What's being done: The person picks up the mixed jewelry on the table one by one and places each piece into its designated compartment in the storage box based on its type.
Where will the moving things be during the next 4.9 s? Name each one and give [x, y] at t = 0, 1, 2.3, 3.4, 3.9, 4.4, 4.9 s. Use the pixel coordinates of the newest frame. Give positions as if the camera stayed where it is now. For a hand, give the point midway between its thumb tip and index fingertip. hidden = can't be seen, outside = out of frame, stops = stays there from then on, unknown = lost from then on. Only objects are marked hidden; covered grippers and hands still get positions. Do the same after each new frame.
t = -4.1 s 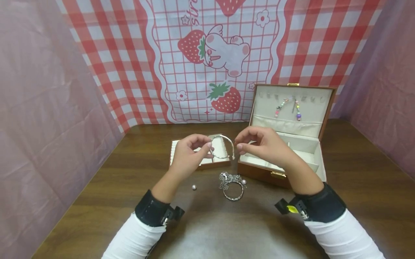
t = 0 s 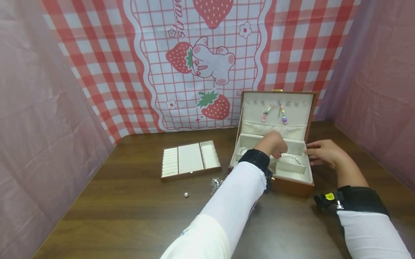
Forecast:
twisted silver bangle: [223, 195] [223, 195] [223, 195] [221, 197] [221, 197] [224, 191] [229, 178]
left hand: [284, 150] [290, 153] [208, 159] [195, 156] [196, 157] [197, 157] [200, 159]
right hand: [308, 149] [306, 147] [246, 162] [228, 202] [231, 201] [227, 190] [229, 170]

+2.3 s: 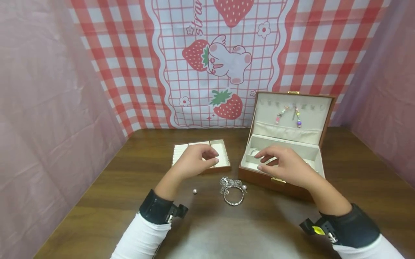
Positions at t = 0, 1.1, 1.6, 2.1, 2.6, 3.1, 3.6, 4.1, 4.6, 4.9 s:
twisted silver bangle: [233, 195] [232, 197] [232, 197] [235, 191] [243, 179] [239, 163] [236, 155] [238, 149] [258, 135] [263, 129]
left hand: [221, 159] [208, 154] [209, 155] [210, 156] [213, 157] [233, 163] [232, 156] [236, 155] [239, 153] [245, 157]
right hand: [260, 163] [239, 202] [242, 201] [238, 190] [242, 171] [248, 154] [247, 151] [252, 149] [269, 132] [272, 124]

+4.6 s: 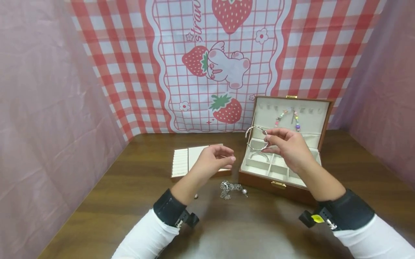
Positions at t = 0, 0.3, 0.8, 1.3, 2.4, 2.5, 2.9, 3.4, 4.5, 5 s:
twisted silver bangle: [257, 138] [262, 132] [258, 139] [258, 161] [255, 168] [256, 168] [255, 171] [255, 171] [255, 171] hidden
left hand: [238, 156] [244, 160] [248, 162] [248, 166] [248, 166] [248, 166] [248, 165] [248, 165] [230, 177] [215, 175]
right hand: [267, 135] [271, 128] [263, 131] [258, 155] [258, 163] [258, 163] [260, 158] [260, 154] [261, 180] [255, 186]

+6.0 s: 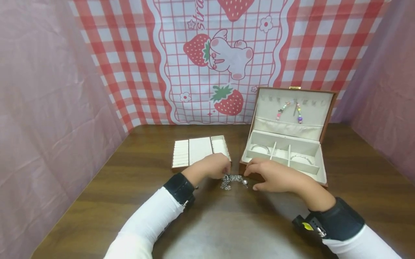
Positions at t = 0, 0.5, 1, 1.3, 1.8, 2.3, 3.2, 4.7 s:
fine pendant necklace: [227, 178] [228, 177] [230, 167] [231, 161] [233, 152] [233, 145] [231, 147] [216, 145]
chunky silver chain: [231, 181] [231, 181] [231, 181] [231, 181] [231, 181] [231, 181] [231, 179] [239, 187]
left hand: [229, 174] [230, 172] [235, 155] [235, 145] [238, 130] [239, 117] [231, 122] [226, 122]
right hand: [253, 182] [254, 181] [254, 181] [254, 180] [253, 178] [249, 171] [241, 169] [257, 195]

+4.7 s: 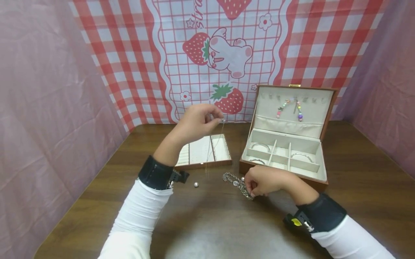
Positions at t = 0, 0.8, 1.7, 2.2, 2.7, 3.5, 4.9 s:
fine pendant necklace: [215, 144] [232, 130] [230, 137] [241, 147] [245, 135] [245, 140] [236, 150]
left hand: [225, 120] [244, 92] [216, 108] [227, 139] [236, 157] [242, 143] [244, 120]
right hand: [256, 193] [237, 162] [258, 132] [265, 113] [260, 100] [248, 115] [243, 125]

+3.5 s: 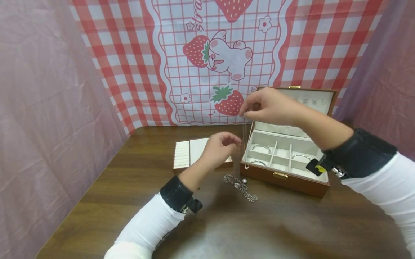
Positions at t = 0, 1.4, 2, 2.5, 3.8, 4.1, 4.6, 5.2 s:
fine pendant necklace: [246, 142] [236, 152] [242, 146] [258, 130] [274, 120] [274, 121] [272, 122] [273, 127]
left hand: [242, 145] [244, 121] [243, 117] [257, 107] [252, 137] [252, 150] stops
right hand: [248, 116] [243, 126] [248, 115] [267, 108] [275, 89] [276, 87] [278, 93] [284, 101]

